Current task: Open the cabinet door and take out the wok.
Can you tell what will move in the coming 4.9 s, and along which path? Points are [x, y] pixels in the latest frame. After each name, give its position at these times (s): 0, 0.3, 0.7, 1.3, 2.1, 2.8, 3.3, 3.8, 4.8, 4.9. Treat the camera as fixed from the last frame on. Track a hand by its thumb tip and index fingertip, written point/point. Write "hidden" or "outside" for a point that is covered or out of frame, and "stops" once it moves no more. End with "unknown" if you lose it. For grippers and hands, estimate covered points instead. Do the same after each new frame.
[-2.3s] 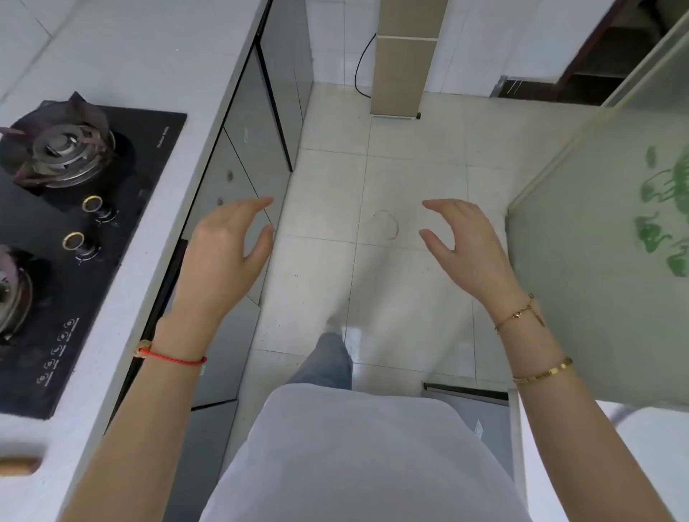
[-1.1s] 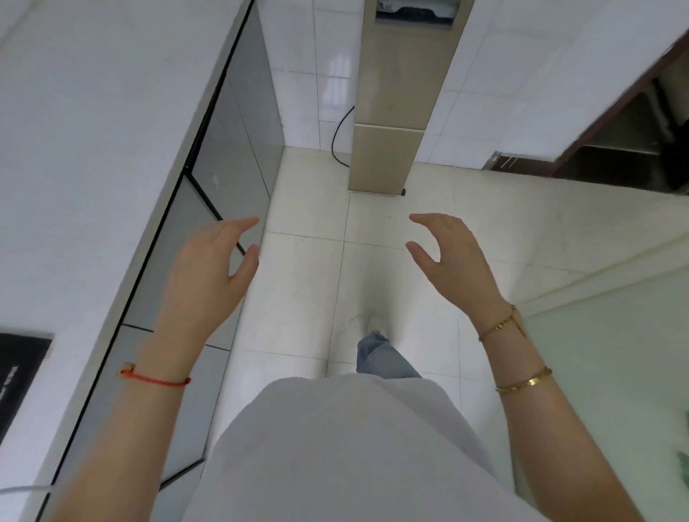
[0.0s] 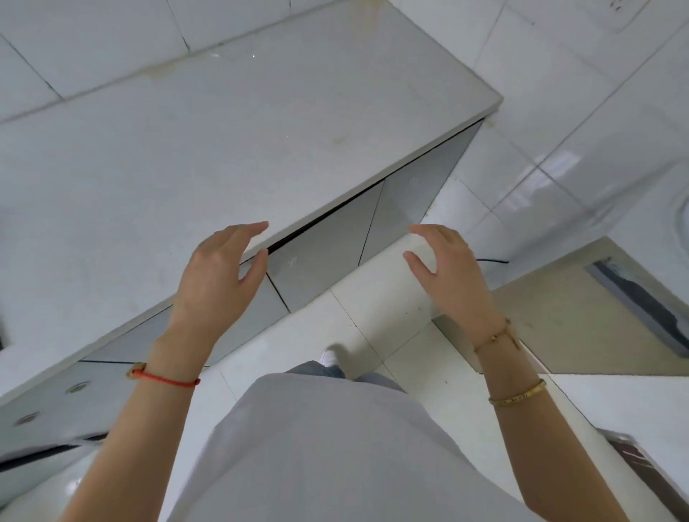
left hand: [258, 254]/[261, 229] [245, 218]/[244, 196] [251, 232]/[240, 212] [284, 268]/[264, 253] [319, 338]/[298, 322] [278, 317]/[264, 306] [266, 312]/[254, 303] [246, 286]/[231, 278] [250, 294]/[235, 279] [253, 299]/[237, 285]
right hand: [409, 254]/[412, 231] [377, 200]/[374, 179] [359, 174]/[347, 157] [365, 183]/[349, 169] [388, 241]/[372, 225] [327, 261]/[315, 248] [301, 273]/[292, 260] [284, 271]/[275, 256] [282, 284]/[271, 265] [281, 292]/[269, 271]

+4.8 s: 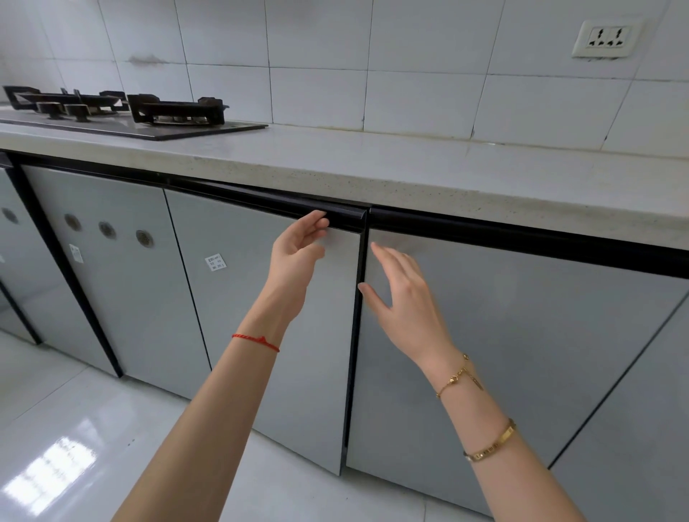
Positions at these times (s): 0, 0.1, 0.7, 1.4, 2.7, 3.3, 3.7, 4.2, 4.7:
grey cabinet door with black trim: [278, 328] [274, 331] [249, 343] [216, 346] [83, 378] [76, 382] stops
left hand: [316, 257]/[321, 216] [311, 261]/[315, 220] [326, 339]/[295, 291] [255, 391]/[217, 345] outside outside outside [262, 337]/[251, 298] [380, 306]/[359, 269]
right hand: [363, 281]/[375, 243] [351, 285]/[365, 244] [318, 325]/[332, 266] [238, 384]/[240, 308] outside outside [37, 375]/[26, 310] [310, 293]/[318, 246] [378, 277]/[392, 230]

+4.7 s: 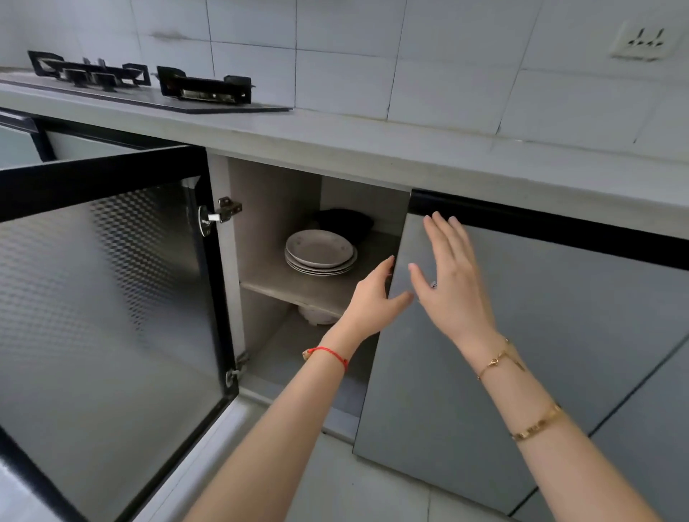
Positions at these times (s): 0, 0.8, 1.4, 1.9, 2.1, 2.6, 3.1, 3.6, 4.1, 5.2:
grey cabinet door with black trim: [501, 350] [515, 403] [582, 460] outside outside outside outside outside stops
black wok with long handle: hidden hidden [497, 285] [497, 285] [497, 285] [497, 285] [497, 285] [497, 285] [497, 285] [497, 262]
left hand: [411, 292]/[390, 254] [408, 362]/[412, 325] outside outside outside outside outside outside [483, 399]/[491, 355] [504, 307]/[500, 314]
right hand: [415, 262]/[433, 215] [434, 337]/[460, 275] outside outside unknown

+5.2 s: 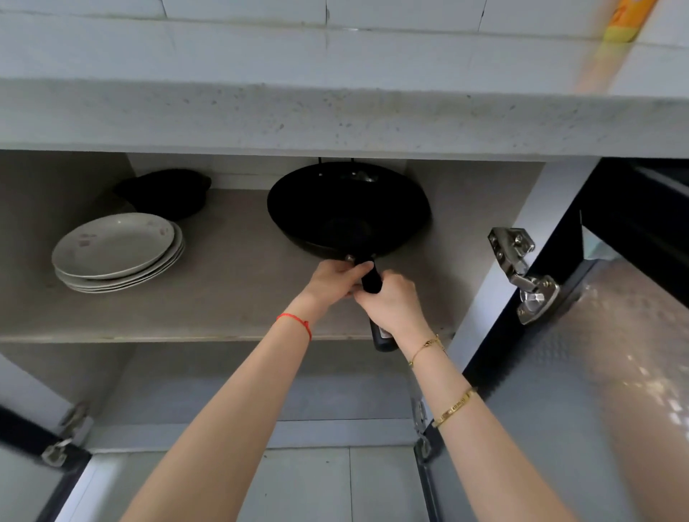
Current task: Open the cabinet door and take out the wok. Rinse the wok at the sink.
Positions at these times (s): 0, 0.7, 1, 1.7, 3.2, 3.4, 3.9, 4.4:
black wok with long handle: [349, 210] [327, 254] [315, 283] [311, 278] hidden hidden hidden hidden
left hand: [369, 266]/[368, 273] [352, 335]/[354, 330] [353, 377]/[353, 370] [344, 434]/[349, 416] unknown
right hand: [358, 289]/[372, 291] [341, 368]/[350, 377] [336, 416]/[341, 428] [323, 514]/[324, 499] unknown

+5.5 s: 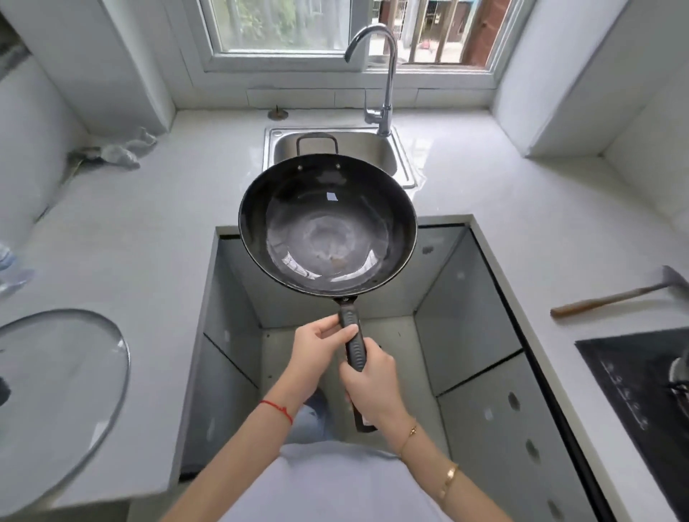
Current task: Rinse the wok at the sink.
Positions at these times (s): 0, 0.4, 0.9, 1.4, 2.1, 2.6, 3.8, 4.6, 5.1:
black wok with long handle: [327, 226] [321, 139] [330, 119] [327, 126] [326, 134] stops
chrome faucet lever: [369, 110] [369, 110] [369, 110] [369, 110] [369, 110] [367, 97] [365, 73] stops
left hand: [354, 332]/[351, 318] [340, 218]/[337, 215] [348, 185]/[345, 183] [347, 182]/[343, 182] [348, 187]/[346, 188] [355, 185]/[347, 186] [353, 187]/[347, 189] stops
right hand: [348, 363]/[352, 365] [332, 233]/[335, 229] [344, 190]/[345, 188] [343, 191]/[344, 189] [372, 150]/[374, 150] [358, 96]/[369, 89] [371, 115]/[368, 114] [344, 191]/[346, 192] [343, 189]/[342, 198]

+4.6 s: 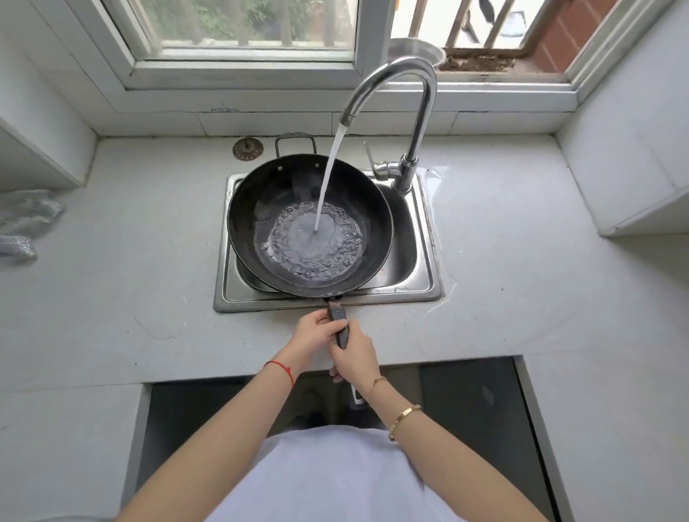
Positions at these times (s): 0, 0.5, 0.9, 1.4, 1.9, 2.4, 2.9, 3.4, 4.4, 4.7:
black wok with long handle: [310, 226] [309, 226] [310, 227] [304, 208] [314, 226] [300, 234] [308, 223] [275, 215] [294, 191] [299, 185]
left hand: [345, 326]/[340, 316] [342, 327]/[343, 319] [349, 327]/[352, 318] [353, 318]/[352, 308] [355, 329]/[362, 319] [351, 329]/[356, 324] [352, 322]/[359, 311] [333, 314]/[343, 303] [350, 305]/[349, 302] [342, 300]/[336, 295]
right hand: [334, 339]/[338, 335] [331, 336]/[330, 352] [340, 338]/[339, 357] [341, 342]/[343, 356] [348, 351]/[347, 366] [347, 359]/[345, 370] [348, 347]/[347, 362] [332, 349]/[336, 356] [336, 327]/[334, 325] [324, 323]/[327, 335]

